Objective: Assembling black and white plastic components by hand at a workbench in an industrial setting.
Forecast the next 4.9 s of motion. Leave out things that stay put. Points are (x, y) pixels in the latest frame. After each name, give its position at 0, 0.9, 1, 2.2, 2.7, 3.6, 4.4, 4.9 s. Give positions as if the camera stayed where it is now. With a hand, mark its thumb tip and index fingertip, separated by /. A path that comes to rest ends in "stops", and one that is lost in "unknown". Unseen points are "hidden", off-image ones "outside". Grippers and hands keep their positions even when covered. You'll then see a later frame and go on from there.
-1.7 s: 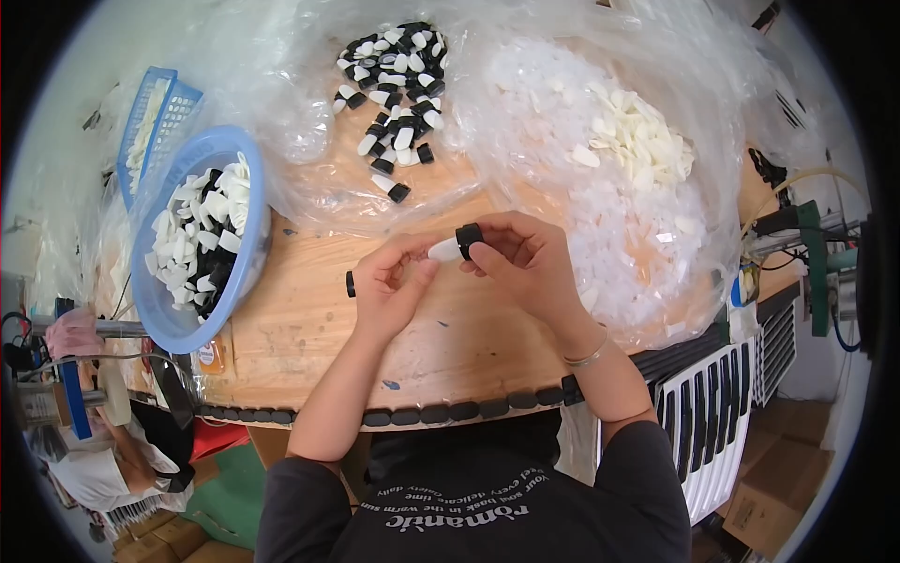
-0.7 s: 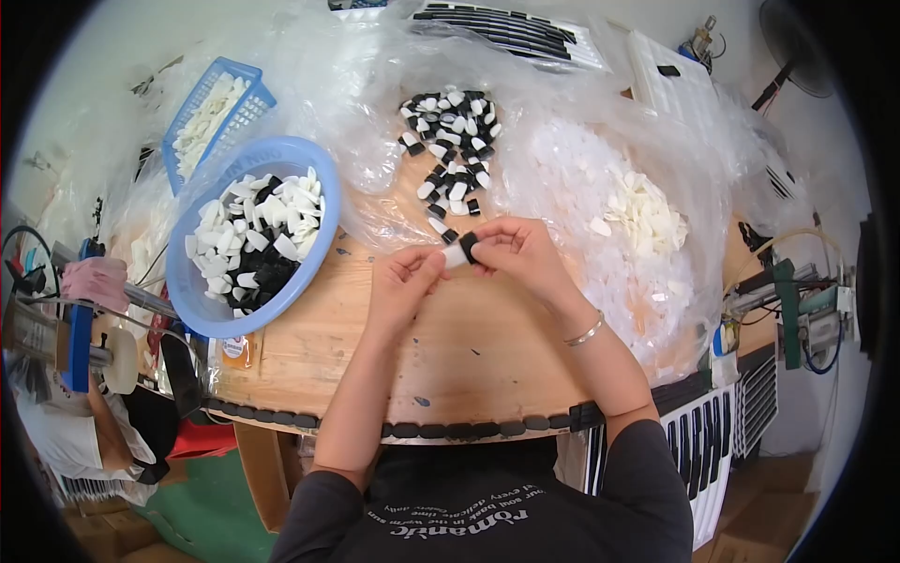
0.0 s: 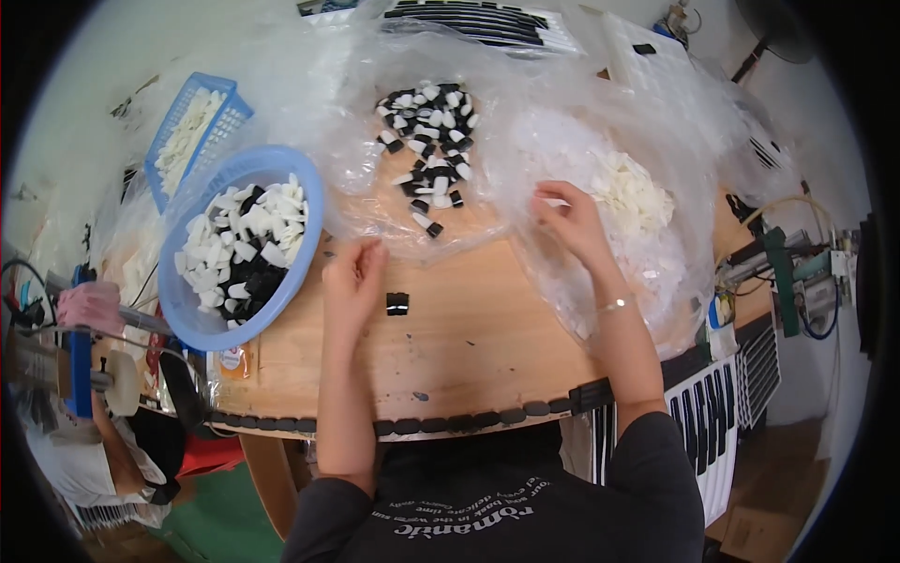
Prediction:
black plastic sleeve: (398, 298) (429, 287) (431, 290) (473, 271) (473, 271) (479, 271) (487, 283) (482, 276)
white plastic tip: hidden (560, 209) (544, 220) (488, 285) (491, 283) (470, 280) (477, 298) (471, 290)
left hand: (383, 260)/(374, 244) (435, 306)/(431, 283) (436, 307)/(433, 286) (466, 289)/(465, 266) (456, 289)/(459, 273) (455, 289)/(462, 273) (473, 302)/(475, 272) (470, 299)/(464, 268)
right hand: (534, 201)/(538, 186) (550, 221)/(552, 216) (537, 231)/(538, 226) (480, 292)/(476, 277) (480, 294)/(473, 277) (483, 292)/(498, 269) (488, 299)/(487, 293) (483, 298)/(487, 291)

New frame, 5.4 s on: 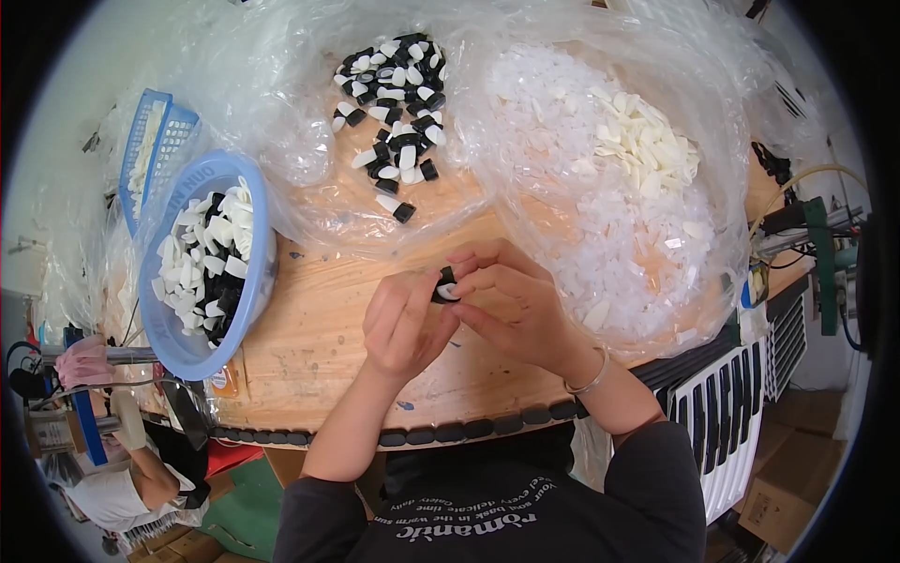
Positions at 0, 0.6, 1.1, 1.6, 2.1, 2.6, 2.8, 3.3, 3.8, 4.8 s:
black plastic sleeve: (444, 290) (464, 275) (458, 294) (457, 294) (457, 295) (423, 290) (425, 290) (435, 295) (437, 300) (448, 290)
white plastic tip: (447, 291) (448, 286) (437, 302) (435, 299) (451, 294) (422, 289) (424, 290) (433, 294) (438, 299) (447, 289)
small translucent plastic insert: hidden hidden hidden hidden hidden hidden hidden (541, 221) (444, 299) (448, 290)
left hand: (449, 299)/(435, 268) (444, 299)/(445, 288) (441, 303)/(444, 293) (448, 307)/(449, 293) (443, 300)/(446, 276) (438, 298)/(419, 268) (435, 299)/(420, 261) (447, 302)/(421, 273) (447, 306)/(423, 280) (444, 298)/(429, 269)
right hand: (458, 310)/(457, 296) (466, 294)/(470, 282) (461, 309)/(470, 292) (457, 313)/(466, 297) (458, 316)/(465, 302) (532, 241)/(536, 221) (575, 221)/(566, 209) (542, 238)/(536, 224) (449, 310)/(455, 307) (469, 272)/(454, 268)

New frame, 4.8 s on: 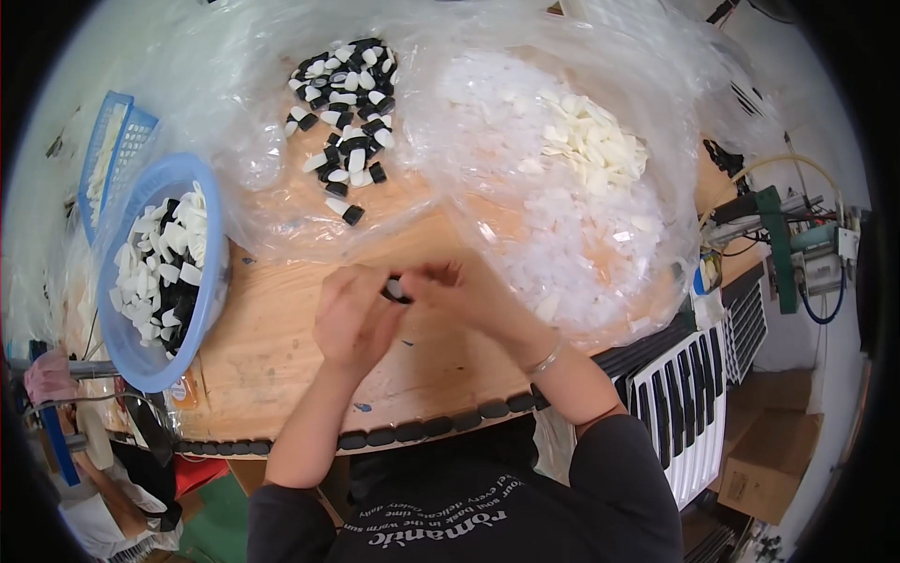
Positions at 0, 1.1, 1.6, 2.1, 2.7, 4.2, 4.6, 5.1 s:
black plastic sleeve: (397, 289) (391, 281) (408, 299) (406, 284) (409, 227) hidden hidden hidden
black plastic sleeve: (394, 278) (394, 278) (394, 278) (394, 278) (394, 278) (385, 266) (376, 267) (382, 272)
white plastic tip: (395, 287) (390, 280) hidden hidden (393, 244) hidden hidden hidden
left hand: (392, 297)/(377, 267) (396, 290)/(377, 261) (414, 305)/(397, 276) (414, 302)/(405, 264) (354, 257)/(356, 251) (383, 277)/(386, 251) (380, 280)/(376, 249) (385, 287)/(374, 266)
right hand: (416, 269)/(402, 267) (467, 223)/(464, 221) (415, 285)/(414, 275) (409, 282)/(397, 258) (407, 227)/(404, 220) (576, 126)/(579, 115) (416, 259)/(411, 242) (397, 282)/(385, 263)

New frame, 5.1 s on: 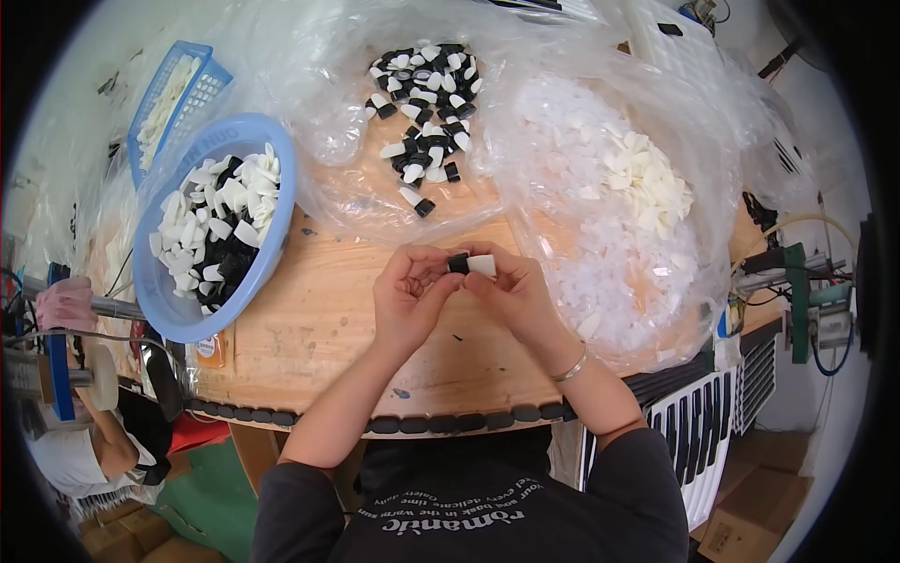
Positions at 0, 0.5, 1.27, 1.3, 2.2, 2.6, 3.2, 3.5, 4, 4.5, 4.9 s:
black plastic sleeve: (458, 263) (465, 266) (463, 287) (463, 286) (469, 290) (469, 298) (468, 292) (468, 290) (470, 284) (440, 272) (455, 274)
white plastic tip: (481, 265) (489, 266) (469, 284) (469, 284) (469, 288) (467, 295) (465, 290) (466, 287) (465, 282) (436, 272) (450, 273)
left hand: (453, 279)/(448, 257) (452, 274)/(453, 268) (451, 285)/(458, 273) (450, 287)/(458, 274) (452, 302)/(462, 287) (449, 308)/(459, 295) (449, 304)/(460, 289) (454, 300)/(460, 291) (458, 293)/(454, 264) (441, 285)/(432, 253) (448, 287)/(447, 254)
right hand: (467, 276)/(457, 256) (473, 279)/(483, 252) (465, 298)/(471, 281) (467, 298)/(473, 280) (471, 307)/(476, 289) (472, 313)/(478, 299) (470, 308)/(475, 293) (469, 304)/(476, 288) (463, 302)/(478, 291) (565, 207)/(561, 199) (591, 196)/(586, 188)

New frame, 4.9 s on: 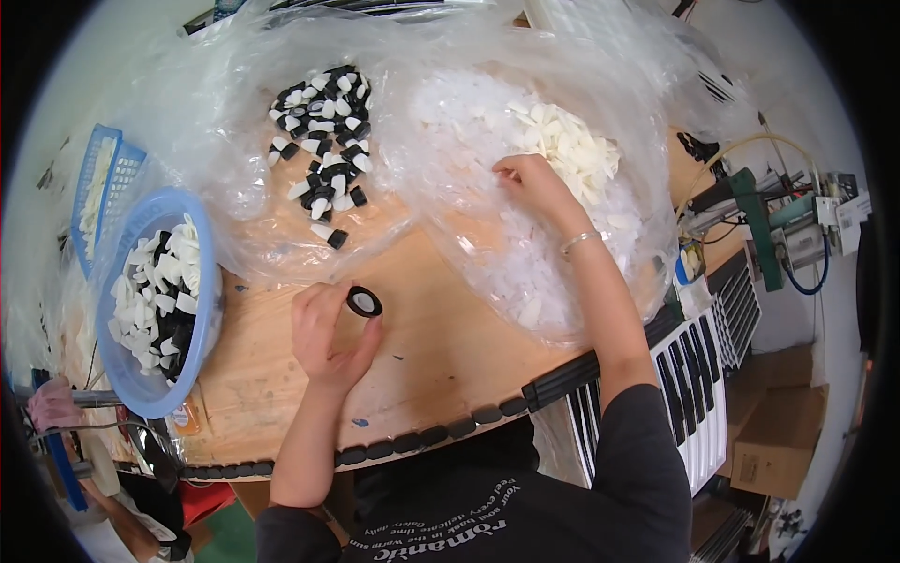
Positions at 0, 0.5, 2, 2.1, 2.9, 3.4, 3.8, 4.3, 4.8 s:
black plastic sleeve: (364, 301) (371, 302) (390, 304) (391, 306) (390, 311) (390, 313) (389, 315) (371, 303) (368, 291)
white plastic tip: (363, 301) (371, 302) hidden hidden (389, 309) (382, 307) (377, 305) (369, 302) (366, 291)
small translucent plastic insert: hidden hidden (394, 306) (394, 306) (393, 307) (391, 313) (382, 309) (371, 303) (368, 291)
left hand: (368, 313)/(351, 285) (373, 313)/(357, 286) (384, 315)/(376, 288) (385, 315)/(377, 289) (393, 323)/(378, 292) (394, 323)/(375, 292) (396, 325)/(381, 293) (376, 313)/(360, 284) (370, 307)/(356, 275)
right hand: (505, 180)/(499, 173) (518, 235)/(516, 231) (405, 308)/(413, 304) (405, 309)/(414, 305) (404, 314)/(398, 286) (396, 317)/(378, 301) (392, 317)/(374, 303) (406, 279)/(395, 271) (502, 185)/(502, 182)

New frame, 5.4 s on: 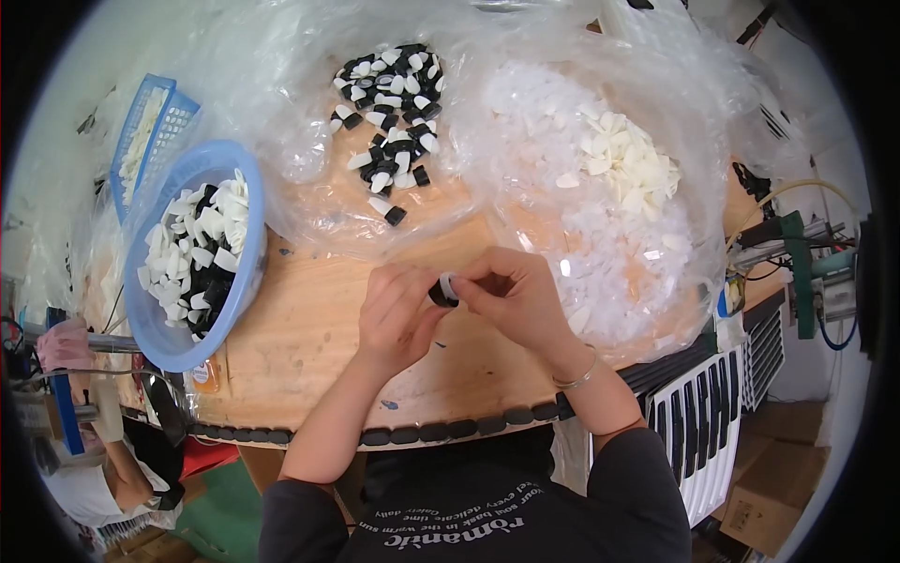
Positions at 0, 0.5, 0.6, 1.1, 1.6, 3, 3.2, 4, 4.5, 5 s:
black plastic sleeve: (443, 293) (452, 301) (455, 304) (456, 269) (461, 258) hidden hidden hidden hidden hidden
small translucent plastic insert: (449, 286) (457, 299) (461, 302) hidden hidden hidden hidden hidden hidden hidden
left hand: (439, 302)/(436, 274) (451, 314)/(448, 278) (454, 319)/(455, 283) (443, 294)/(437, 267) (413, 276)/(417, 282) (384, 265)/(380, 245) (220, 261)/(222, 276) (217, 242)/(203, 259) (217, 253)/(203, 263) (195, 235)/(216, 242)
right hand: (456, 285)/(459, 286) (453, 304)/(444, 278) (456, 307)/(445, 281) (452, 288)/(441, 263) (454, 272)/(449, 250) (465, 344)/(463, 315) (279, 264)/(304, 277) (182, 222)/(211, 205) (208, 245)/(230, 209) (188, 232)/(205, 246)

